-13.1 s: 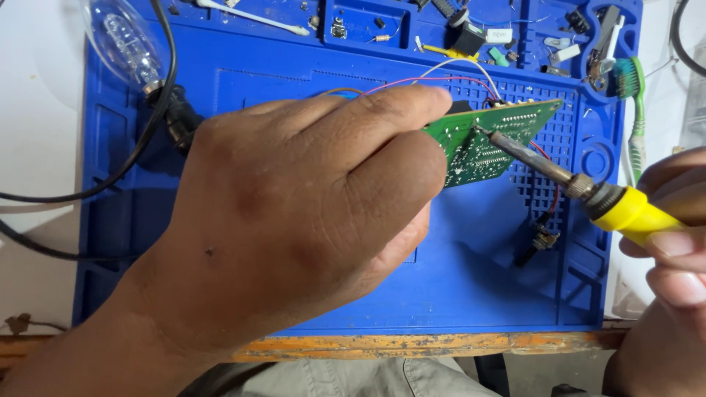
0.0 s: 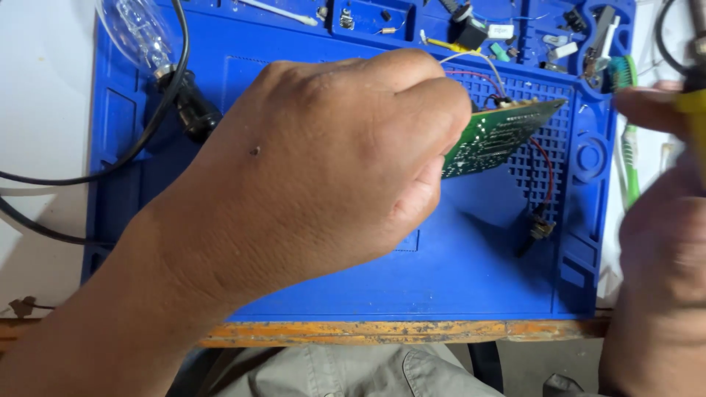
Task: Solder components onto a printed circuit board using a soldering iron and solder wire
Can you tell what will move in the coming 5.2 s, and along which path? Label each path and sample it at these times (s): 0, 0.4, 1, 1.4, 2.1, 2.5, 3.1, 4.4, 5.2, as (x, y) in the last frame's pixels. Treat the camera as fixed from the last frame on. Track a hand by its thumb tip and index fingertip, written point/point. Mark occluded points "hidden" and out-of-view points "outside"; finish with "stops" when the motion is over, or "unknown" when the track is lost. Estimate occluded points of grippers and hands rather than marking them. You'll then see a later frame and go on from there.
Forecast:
yellow and blue soldering iron: (695, 114) outside (573, 113) outside (697, 114) (670, 186) (597, 206) (584, 195) (587, 182)
green printed circuit board: (485, 140) (492, 146) (507, 168) (507, 168) (507, 168) (473, 151) (482, 144) (484, 139) (483, 133)
light blue spool of solder wire: hidden (420, 164) (443, 177) (481, 180) (409, 268) (400, 273) hidden hidden hidden
left hand: (391, 140)/(389, 163) (419, 130)/(420, 151) (476, 160)/(486, 176) (510, 224)/(530, 179) (410, 216)/(403, 215) (393, 220)/(390, 228) (409, 171)/(394, 208) (435, 151)/(420, 188) (426, 148)/(419, 185)
right hand: (704, 158)/(639, 97) (656, 200)/(700, 133) (490, 188)/(532, 187) (586, 160)/(678, 191) (672, 173)/(624, 172) (631, 231)/(667, 203) (660, 257)/(613, 227) (640, 250)/(620, 211) (645, 229)/(609, 192)

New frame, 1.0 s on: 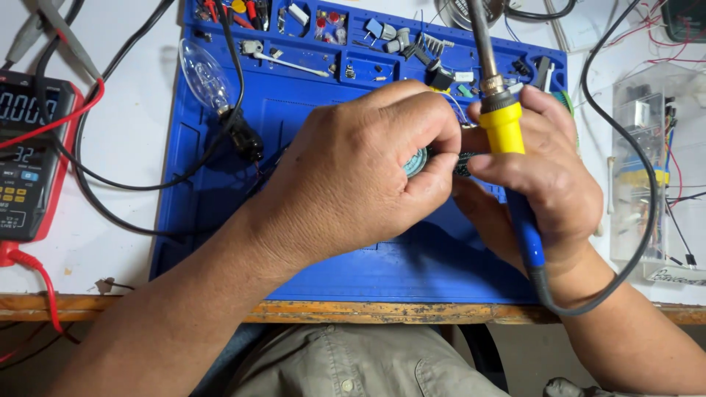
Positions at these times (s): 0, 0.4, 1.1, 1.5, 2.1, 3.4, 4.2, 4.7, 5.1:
yellow and blue soldering iron: (502, 124) (580, 110) (604, 127) (613, 188) (550, 202) (538, 193) (543, 186) stops
green printed circuit board: (464, 164) (464, 164) (464, 164) (440, 155) (446, 149) (448, 147) stops
light blue spool of solder wire: (413, 161) (437, 163) (394, 226) (390, 239) hidden hidden hidden hidden hidden
left hand: (433, 151)/(437, 156) (460, 192)/(465, 158) (395, 194)/(388, 187) (385, 205)/(382, 204) (393, 165)/(384, 191) (411, 152)/(402, 178) (404, 150)/(401, 175) stops
right hand: (454, 180)/(483, 177) (515, 155)/(566, 167) (594, 169)/(564, 173) (592, 229)/(611, 201) (597, 235)/(567, 219) (583, 232)/(565, 203) (588, 218)/(561, 192) (586, 219)/(562, 193) (584, 215)/(566, 190)

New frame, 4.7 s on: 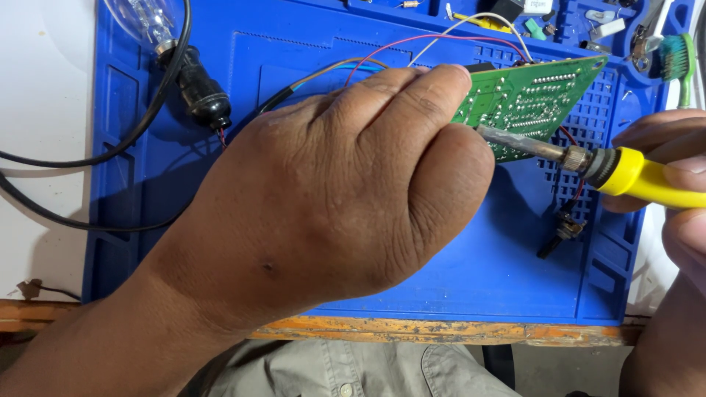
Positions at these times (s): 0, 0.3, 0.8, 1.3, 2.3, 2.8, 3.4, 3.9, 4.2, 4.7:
right hand: (692, 227)/(656, 184) (686, 220)/(663, 180) (689, 226)/(660, 181) (678, 225)/(667, 178) (677, 236)/(662, 189) (677, 235)/(660, 188) (677, 232)/(661, 187) (677, 227)/(661, 182) (676, 222)/(660, 179) (668, 221)/(654, 179)

